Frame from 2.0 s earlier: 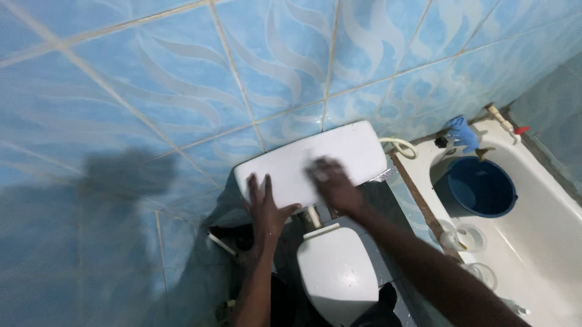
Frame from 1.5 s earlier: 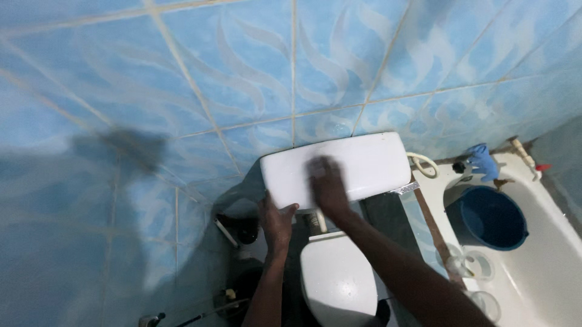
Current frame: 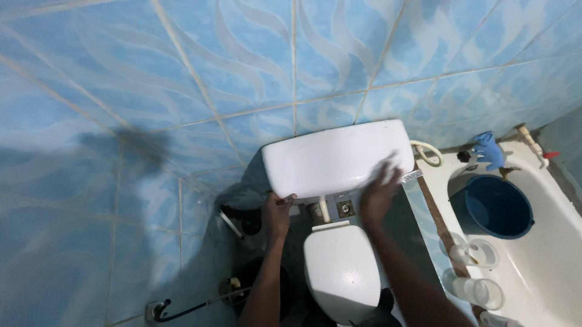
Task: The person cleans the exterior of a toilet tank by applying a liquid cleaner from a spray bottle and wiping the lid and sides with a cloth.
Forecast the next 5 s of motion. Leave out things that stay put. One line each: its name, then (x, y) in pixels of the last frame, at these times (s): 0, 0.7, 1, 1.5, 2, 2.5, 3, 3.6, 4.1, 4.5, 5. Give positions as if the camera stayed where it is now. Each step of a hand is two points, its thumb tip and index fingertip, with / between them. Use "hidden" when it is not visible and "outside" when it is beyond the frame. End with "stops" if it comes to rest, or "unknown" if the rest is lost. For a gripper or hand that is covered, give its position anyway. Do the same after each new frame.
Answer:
crumpled white wiping cloth: (391, 168) (394, 147) (326, 160) (346, 135) (366, 135) (391, 155) (406, 122) (278, 143) (286, 167) (397, 127) (277, 165)
left hand: (296, 194)/(286, 202) (300, 193)/(269, 173) (305, 191)/(269, 173) (306, 190)/(270, 171) (304, 189)/(269, 171) (309, 187)/(270, 168) (313, 183)/(267, 163) (300, 185)/(273, 163) (297, 192)/(280, 180) (298, 193)/(282, 181) (270, 181)/(278, 182)
right hand: (376, 180)/(388, 160) (373, 152)/(390, 137) (326, 179)/(324, 166) (335, 144)/(341, 128) (360, 147)/(359, 137) (383, 173)/(393, 152) (394, 126)/(404, 119) (273, 160)/(271, 145) (294, 187)/(277, 172) (395, 140)/(402, 128) (283, 184)/(277, 164)

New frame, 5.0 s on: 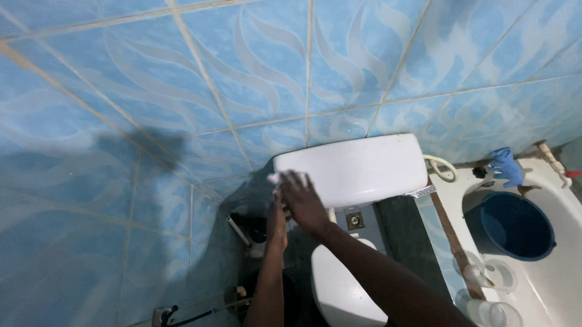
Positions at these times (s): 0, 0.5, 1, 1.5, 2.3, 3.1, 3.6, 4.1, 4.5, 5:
crumpled white wiping cloth: (283, 179) (368, 174) (360, 149) (353, 168) (311, 180) (303, 162) (395, 163) (414, 135) (340, 142) (287, 154)
left hand: (275, 194)/(283, 195) (302, 194)/(276, 177) (312, 197)/(277, 177) (309, 198)/(276, 176) (297, 188)/(275, 176) (314, 199)/(277, 177) (317, 206)/(273, 176) (318, 204)/(274, 174) (317, 204)/(273, 175) (315, 205)/(279, 187)
right hand: (288, 198)/(282, 178) (366, 186)/(366, 176) (343, 157)/(352, 146) (347, 182)/(348, 177) (307, 197)/(305, 182) (295, 176)/(296, 160) (384, 171)/(388, 159) (406, 135)/(418, 132) (333, 150)/(338, 138) (281, 172)/(274, 156)

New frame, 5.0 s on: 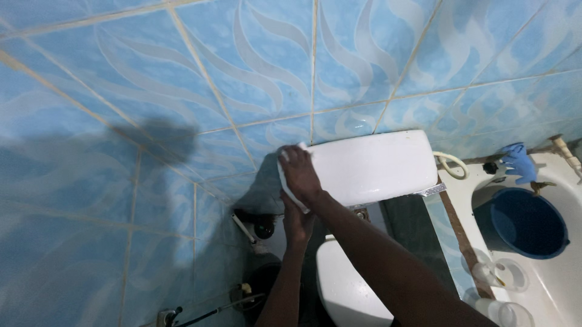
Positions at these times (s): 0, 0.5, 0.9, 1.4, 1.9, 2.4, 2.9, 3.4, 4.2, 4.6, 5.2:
crumpled white wiping cloth: (293, 152) (282, 162) (287, 196) (366, 191) (384, 179) (412, 166) (421, 138) (398, 176) (341, 177) (421, 141) (334, 177)
left hand: (321, 204)/(285, 186) (320, 209)/(287, 198) (303, 215)/(290, 209) (297, 213)/(281, 202) (329, 209)/(308, 183) (332, 203)/(307, 176) (337, 207)/(307, 175) (337, 207)/(308, 174) (334, 207)/(305, 175) (333, 207)/(306, 175) (297, 208)/(282, 193)
right hand: (287, 171)/(280, 154) (284, 183)/(273, 175) (289, 219)/(280, 209) (369, 203)/(361, 193) (383, 192)/(385, 180) (401, 174)/(407, 167) (416, 149)/(414, 133) (393, 188)/(392, 172) (343, 191)/(336, 177) (408, 145)/(415, 135) (339, 195)/(328, 180)

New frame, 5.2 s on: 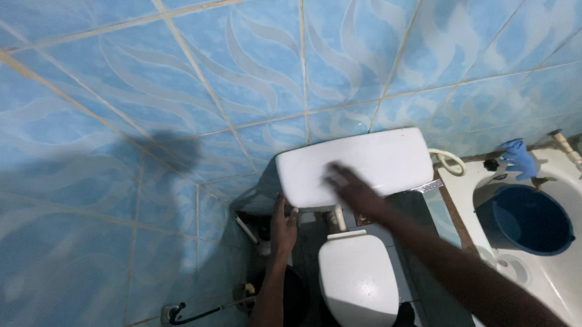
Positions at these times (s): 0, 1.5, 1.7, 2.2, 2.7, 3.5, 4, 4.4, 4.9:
crumpled white wiping cloth: (332, 175) (429, 187) (467, 238) outside outside (517, 324) stops
left hand: (297, 207)/(282, 193) (305, 223)/(296, 213) (324, 237)/(315, 224) (430, 310)/(424, 297) (481, 312)/(471, 299) (450, 326)/(439, 318) outside outside/(425, 324) outside
right hand: (337, 193)/(326, 178) (427, 193)/(422, 182) (459, 238)/(475, 233) outside outside outside outside outside outside/(548, 320)

